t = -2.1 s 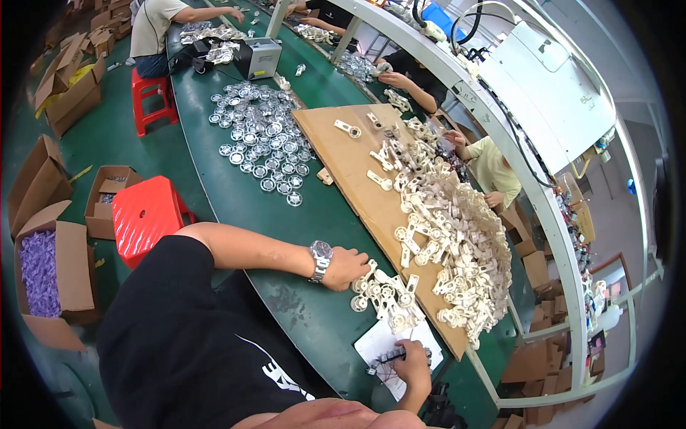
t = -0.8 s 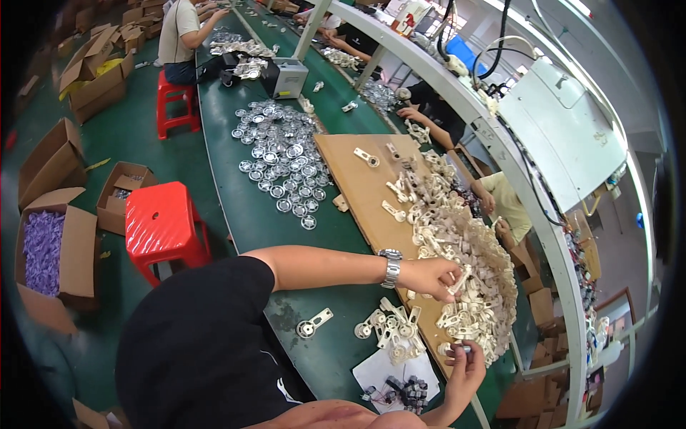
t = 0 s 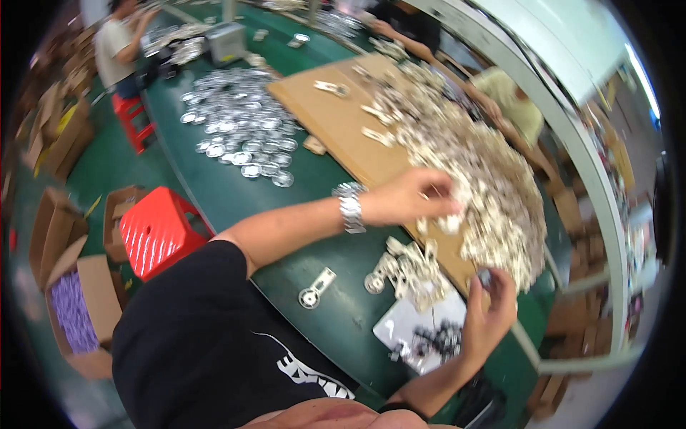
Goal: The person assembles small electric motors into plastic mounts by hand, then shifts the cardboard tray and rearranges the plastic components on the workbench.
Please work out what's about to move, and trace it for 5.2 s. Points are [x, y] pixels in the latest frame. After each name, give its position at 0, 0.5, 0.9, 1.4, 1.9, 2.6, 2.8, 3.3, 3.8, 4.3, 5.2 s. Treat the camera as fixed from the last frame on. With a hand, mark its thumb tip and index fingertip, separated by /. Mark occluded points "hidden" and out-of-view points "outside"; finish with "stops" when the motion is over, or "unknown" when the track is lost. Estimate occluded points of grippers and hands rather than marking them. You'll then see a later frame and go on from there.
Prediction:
small gray electric motor: [486, 279] [473, 272] [482, 276] [463, 271] [456, 262] [456, 258] [456, 258] [458, 255] [467, 266] [466, 278] [474, 278]
cream plastic motor mount: [448, 212] [451, 219] [453, 217] [452, 228] [447, 237] [448, 244] [448, 242] [452, 240] [460, 259] [464, 273] [469, 270]
left hand: [457, 212]/[448, 206] [451, 202]/[444, 213] [443, 212]/[444, 211] [442, 225]/[443, 215] [439, 238]/[443, 229] [442, 239]/[443, 231] [441, 239]/[444, 229] [445, 234]/[445, 227] [453, 254]/[455, 245] [461, 272]/[463, 262] [463, 269]/[464, 259]
right hand: [478, 281]/[489, 270] [465, 274]/[480, 268] [474, 276]/[490, 271] [456, 272]/[470, 264] [450, 267]/[462, 259] [449, 265]/[464, 257] [451, 268]/[464, 255] [456, 261]/[464, 251] [458, 273]/[466, 250] [463, 275]/[462, 264] [467, 278]/[467, 263]

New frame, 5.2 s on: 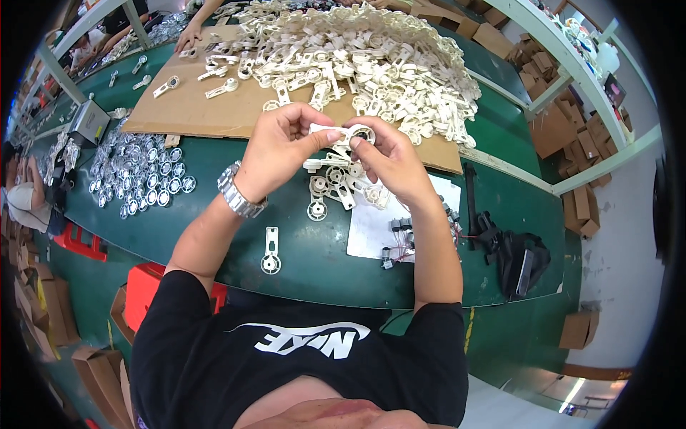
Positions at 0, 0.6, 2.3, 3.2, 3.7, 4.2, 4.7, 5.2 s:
small gray electric motor: [360, 137] [309, 103] hidden hidden hidden hidden hidden hidden
cream plastic motor mount: [347, 134] [299, 100] hidden hidden hidden hidden hidden hidden
left hand: [333, 137]/[331, 128] [288, 95]/[286, 89] [383, 118]/[376, 103] [374, 120]/[364, 101] stops
right hand: [352, 143]/[346, 130] [354, 150]/[355, 130] [459, 62]/[455, 63] [464, 76]/[470, 86] [414, 43]/[408, 53] [401, 51]/[408, 60] [435, 95]/[448, 103] [450, 67]/[453, 71]

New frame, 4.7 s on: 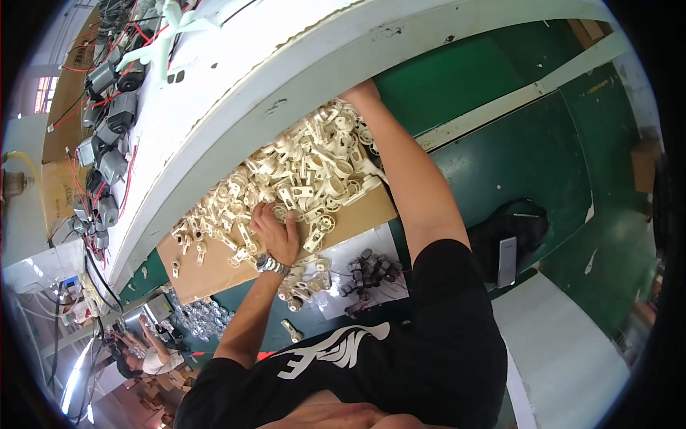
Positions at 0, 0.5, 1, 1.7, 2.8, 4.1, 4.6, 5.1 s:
pair of cream plastic mounts: hidden hidden hidden hidden hidden [375, 41] [397, 74] hidden
cream plastic motor mount: hidden hidden hidden hidden hidden [321, 55] [348, 56] hidden
left hand: [290, 214]/[271, 203] [288, 213]/[270, 203] [298, 166]/[280, 148] [324, 66]/[302, 50] [214, 66]/[219, 58] [312, 73]/[305, 49] [341, 67]/[339, 53] [304, 111]/[287, 81]
right hand: [327, 82]/[350, 66] [302, 65]/[313, 58] [262, 50]/[277, 28] [352, 87]/[360, 80] [284, 25]/[296, 27] [375, 54]/[374, 40] [406, 81]/[405, 67] [282, 44]/[276, 40]

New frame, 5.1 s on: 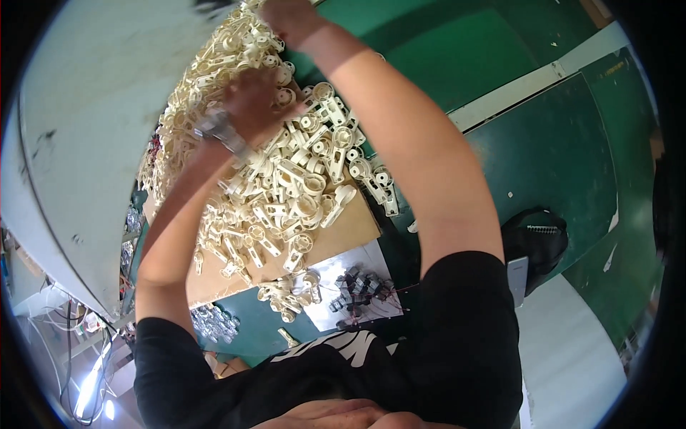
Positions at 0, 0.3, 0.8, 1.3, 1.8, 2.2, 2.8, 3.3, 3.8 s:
cream plastic motor mount: hidden [413, 78] [408, 90] [394, 91] [384, 97] hidden hidden hidden hidden
left hand: [297, 105]/[277, 70] [404, 85]/[363, 57] [375, 106]/[345, 82] [386, 91]/[368, 98] [369, 92]/[366, 94] [192, 146]/[197, 128] [273, 86]/[271, 76] [299, 33]/[300, 28] [308, 6]/outside
right hand: [274, 28]/[266, 24] outside [405, 106]/[420, 90] [388, 97]/[395, 105] [382, 108]/[383, 103] [200, 168]/[220, 135] [362, 138]/[371, 121] [283, 126]/[295, 117] [290, 107]/[288, 87]

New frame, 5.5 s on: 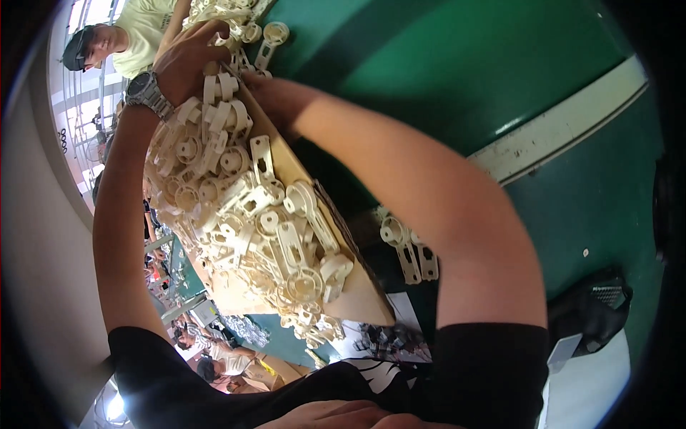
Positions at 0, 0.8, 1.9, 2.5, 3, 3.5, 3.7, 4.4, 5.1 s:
cardboard tray of plastic mounts: [252, 225] [253, 209] [259, 204] [251, 208] [258, 204] [243, 215] [237, 210] [257, 211] [270, 203]
left hand: [223, 62]/[231, 53] [207, 74]/[218, 63] [207, 71]/[224, 61] [211, 78]/[219, 62] [216, 73]/[227, 59] [201, 80]/[213, 65] [206, 80]/[218, 63] [229, 70]/[243, 63] [252, 66]/[262, 65]
right hand: [257, 90]/[233, 87] [282, 5]/outside [253, 58]/[232, 19] [243, 120]/[216, 109] outside [239, 84]/[218, 66] [243, 39]/[232, 18] [253, 18]/[250, 7] [296, 4]/outside

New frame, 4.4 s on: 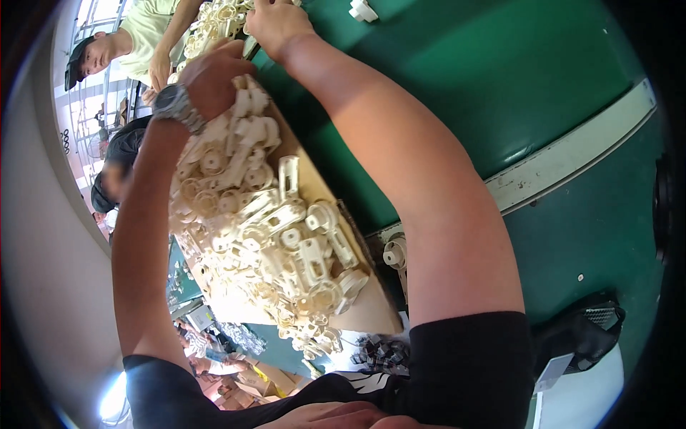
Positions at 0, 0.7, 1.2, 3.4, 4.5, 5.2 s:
cardboard tray of plastic mounts: [263, 220] [277, 210] [288, 204] [269, 171] stops
cream plastic motor mount: [312, 369] [312, 369] [312, 369] [312, 369] [312, 369] [271, 344]
small bunch of cream plastic mounts: [396, 257] [396, 257] [396, 257] [448, 226] [385, 392] [280, 368]
left hand: [241, 78]/[257, 71] [265, 74]/[275, 73] [262, 63]/[264, 64] [269, 281]/[247, 260] [294, 366]/[272, 357] [305, 342]/[273, 336]
right hand: [269, 22]/[266, 11] [315, 12]/outside [305, 80]/[314, 90] [447, 218]/[465, 183] [439, 334]/[422, 318] [287, 352]/[265, 342]

